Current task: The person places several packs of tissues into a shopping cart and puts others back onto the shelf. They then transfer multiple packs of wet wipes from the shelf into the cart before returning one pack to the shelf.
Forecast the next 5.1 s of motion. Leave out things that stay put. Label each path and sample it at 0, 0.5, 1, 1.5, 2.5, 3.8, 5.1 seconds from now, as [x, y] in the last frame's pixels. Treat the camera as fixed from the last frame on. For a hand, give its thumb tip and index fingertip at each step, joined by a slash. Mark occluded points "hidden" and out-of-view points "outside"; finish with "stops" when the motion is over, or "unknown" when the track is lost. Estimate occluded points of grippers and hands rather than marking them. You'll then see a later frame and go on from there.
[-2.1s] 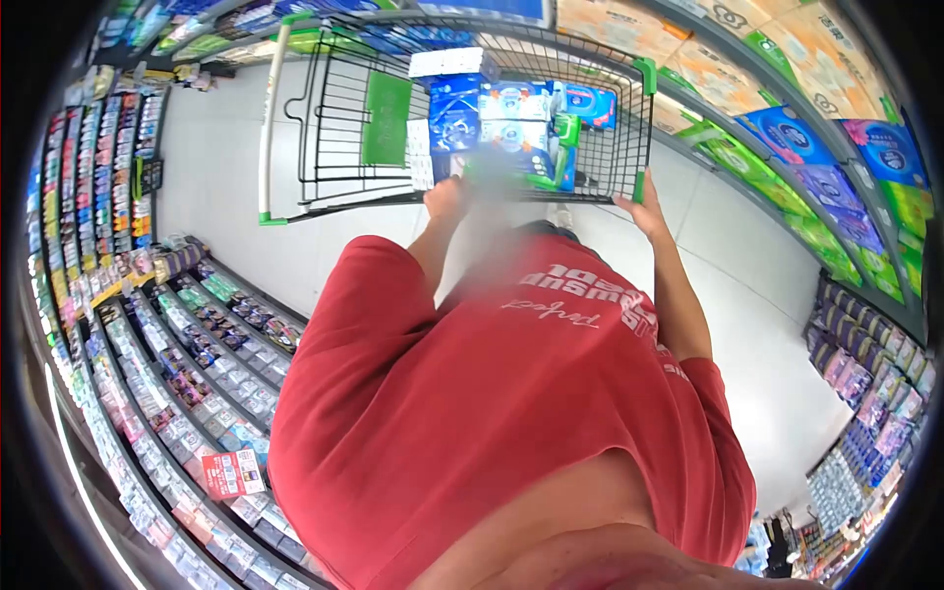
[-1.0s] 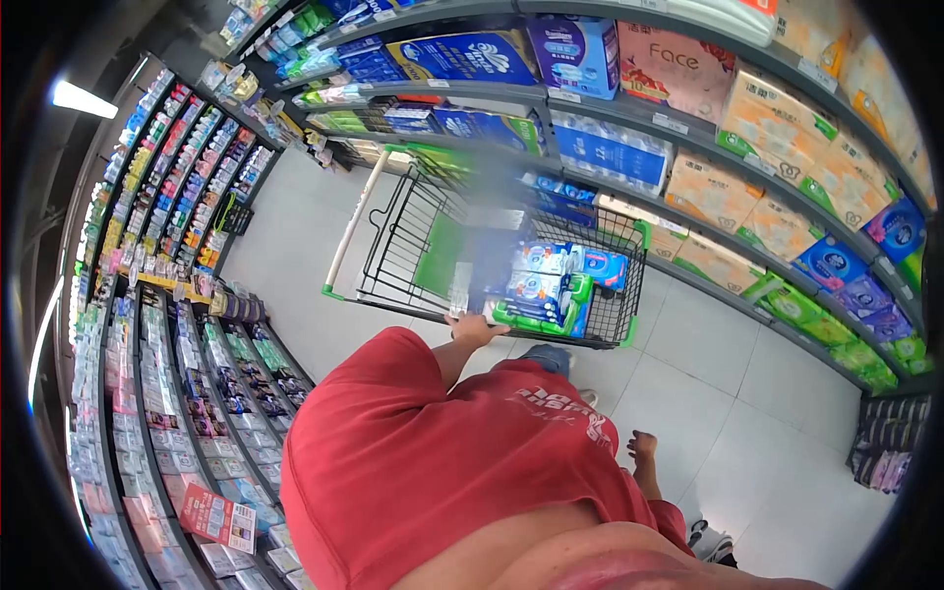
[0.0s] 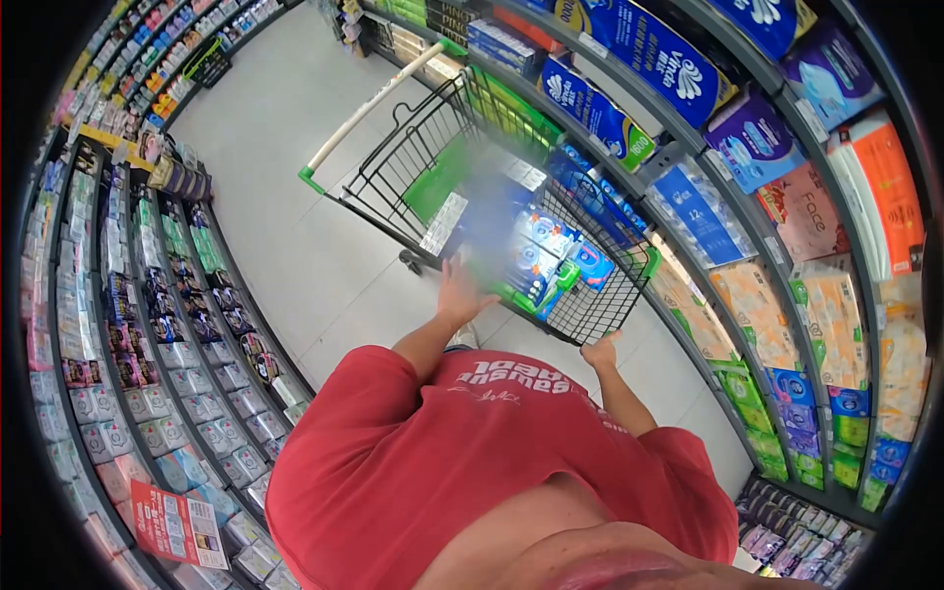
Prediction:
shopping cart with green trim: [490, 209] [467, 177] [436, 136] [407, 102] [378, 78] stops
blue and white wet wipes pack: [547, 232] [547, 232] [547, 232] [547, 232] [547, 232] [404, 34] outside
left hand: [499, 297]/[479, 270] [450, 236]/[439, 217] [421, 165]/[405, 158] [382, 111]/[371, 110] [340, 64]/[339, 67] [375, 44]/[378, 31] outside
right hand: [585, 350]/[625, 331] [553, 303]/[580, 290] [506, 212]/[538, 211] [469, 150]/[496, 146] [430, 78]/[440, 81] [404, 38]/[422, 33] outside

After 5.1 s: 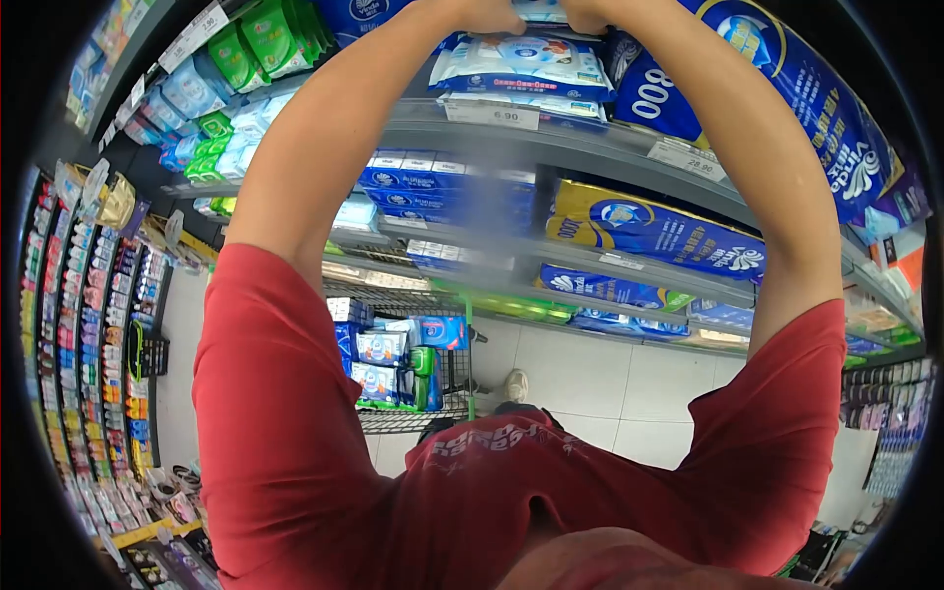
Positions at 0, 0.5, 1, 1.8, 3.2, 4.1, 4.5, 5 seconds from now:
blue and white wet wipes pack: [375, 383] [375, 383] [375, 383] [379, 378] [510, 24] hidden hidden hidden
left hand: [509, 21]/outside [503, 28]/[500, 2] [298, 222]/[296, 208] [367, 388]/[362, 384] [474, 74]/[421, 23] [368, 257]/[354, 235] [376, 405]/[369, 396] [370, 356]/[367, 350]
right hand: [587, 14]/[578, 4] [570, 39]/[568, 28] [443, 57]/[434, 37] [373, 387]/[390, 381] [544, 75]/[594, 18] [447, 239]/[441, 218] [434, 397]/[443, 384] [385, 362]/[411, 346]

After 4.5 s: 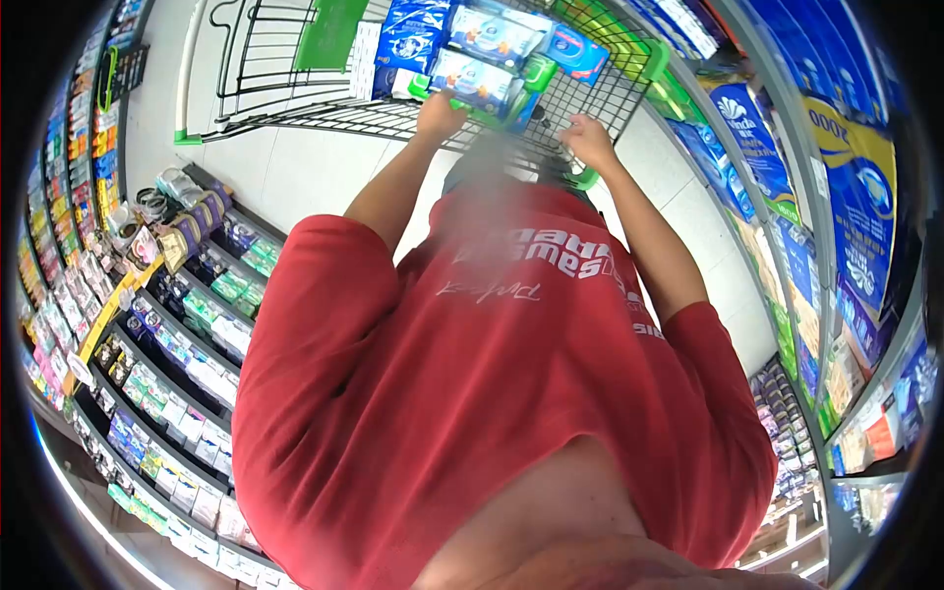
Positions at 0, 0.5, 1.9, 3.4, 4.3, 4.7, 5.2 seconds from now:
blue and white wet wipes pack: [474, 81] [474, 81] [474, 81] [474, 81] [469, 81] [481, 84] [677, 2]
left hand: [461, 110]/[452, 93] [473, 41]/[467, 31] unknown
right hand: [558, 133]/[569, 121] [503, 58]/[538, 52] unknown

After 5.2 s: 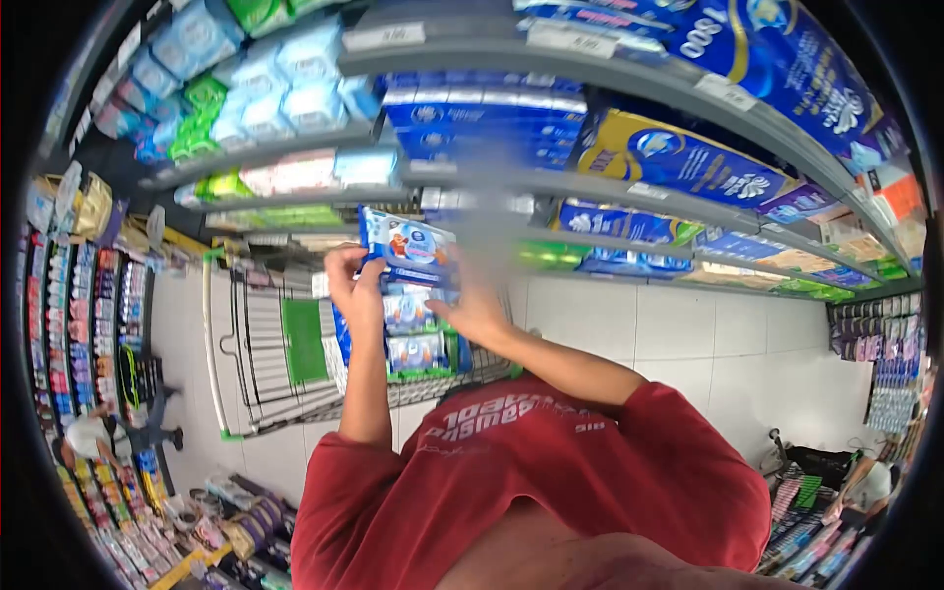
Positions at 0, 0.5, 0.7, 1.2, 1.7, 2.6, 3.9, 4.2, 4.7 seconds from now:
blue and white wet wipes pack: [410, 246] outside outside outside hidden hidden outside stops
blue and white wet wipes pack: [409, 311] [409, 311] [409, 311] [409, 311] [409, 311] [403, 306] outside outside outside
left hand: [381, 265]/[365, 256] outside outside outside [412, 339]/[400, 329] [401, 315]/[392, 314] outside outside outside
right hand: [433, 303]/[454, 247] [655, 2]/outside outside [650, 7]/outside [481, 268]/[475, 248] [412, 314]/[421, 306] outside outside outside

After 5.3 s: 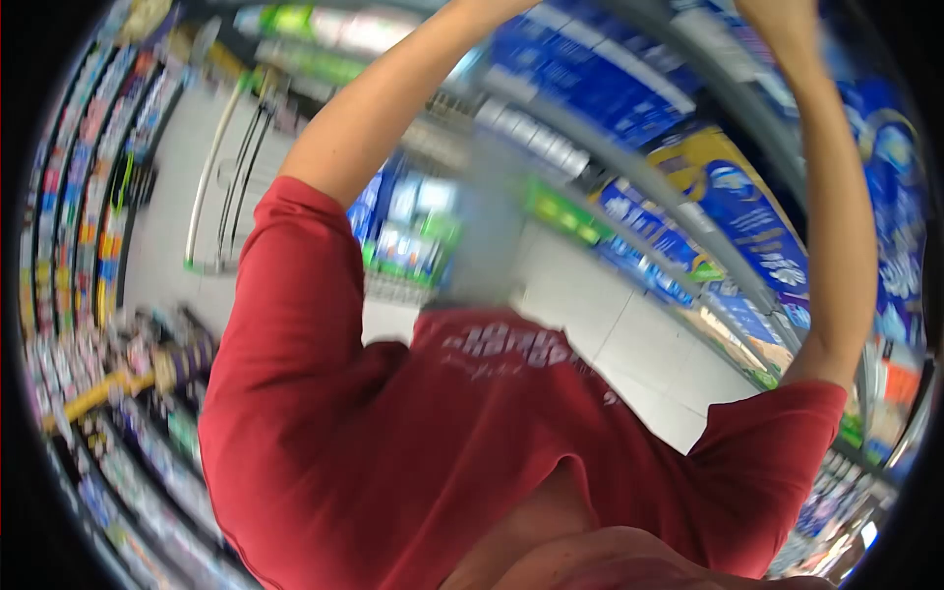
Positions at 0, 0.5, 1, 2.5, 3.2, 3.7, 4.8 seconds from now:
shopping cart with green trim: [376, 206] [376, 206] [376, 206] [376, 206] [376, 206] [360, 216] [351, 207]
blue and white wet wipes pack: [406, 251] [408, 248] [415, 254] outside hidden hidden hidden
left hand: outside [392, 258]/[382, 257] [391, 255]/[390, 257] unknown
right hand: outside [440, 253]/[445, 248] [412, 248]/[422, 250] unknown

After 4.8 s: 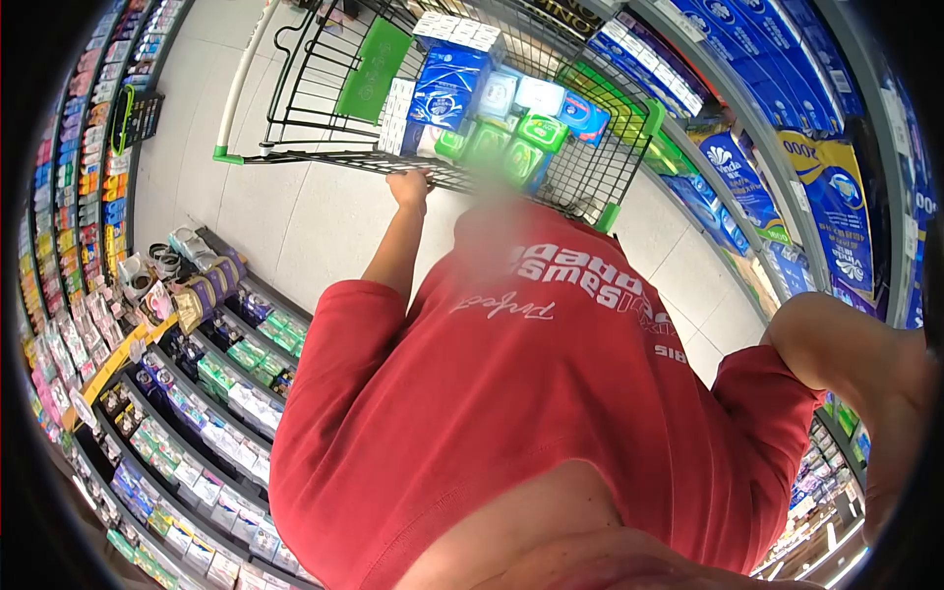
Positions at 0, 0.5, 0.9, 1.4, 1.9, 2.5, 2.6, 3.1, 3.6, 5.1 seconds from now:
shopping cart with green trim: [450, 106] [449, 74] [451, 77] [453, 80] [444, 89] stops
dark blue tissue multipack: [448, 87] [448, 87] [448, 87] [448, 87] [448, 68] [450, 69] [451, 71] [531, 73] hidden hidden
left hand: [415, 174]/[421, 168] [410, 149]/[402, 148] [407, 150]/[401, 151] [416, 130]/[384, 120] [421, 97]/[404, 99] [415, 95]/[412, 100] [411, 101]/[414, 106] [493, 63]/[508, 40] unknown
right hand: [857, 522]/[843, 547] [877, 466]/[875, 479] unknown

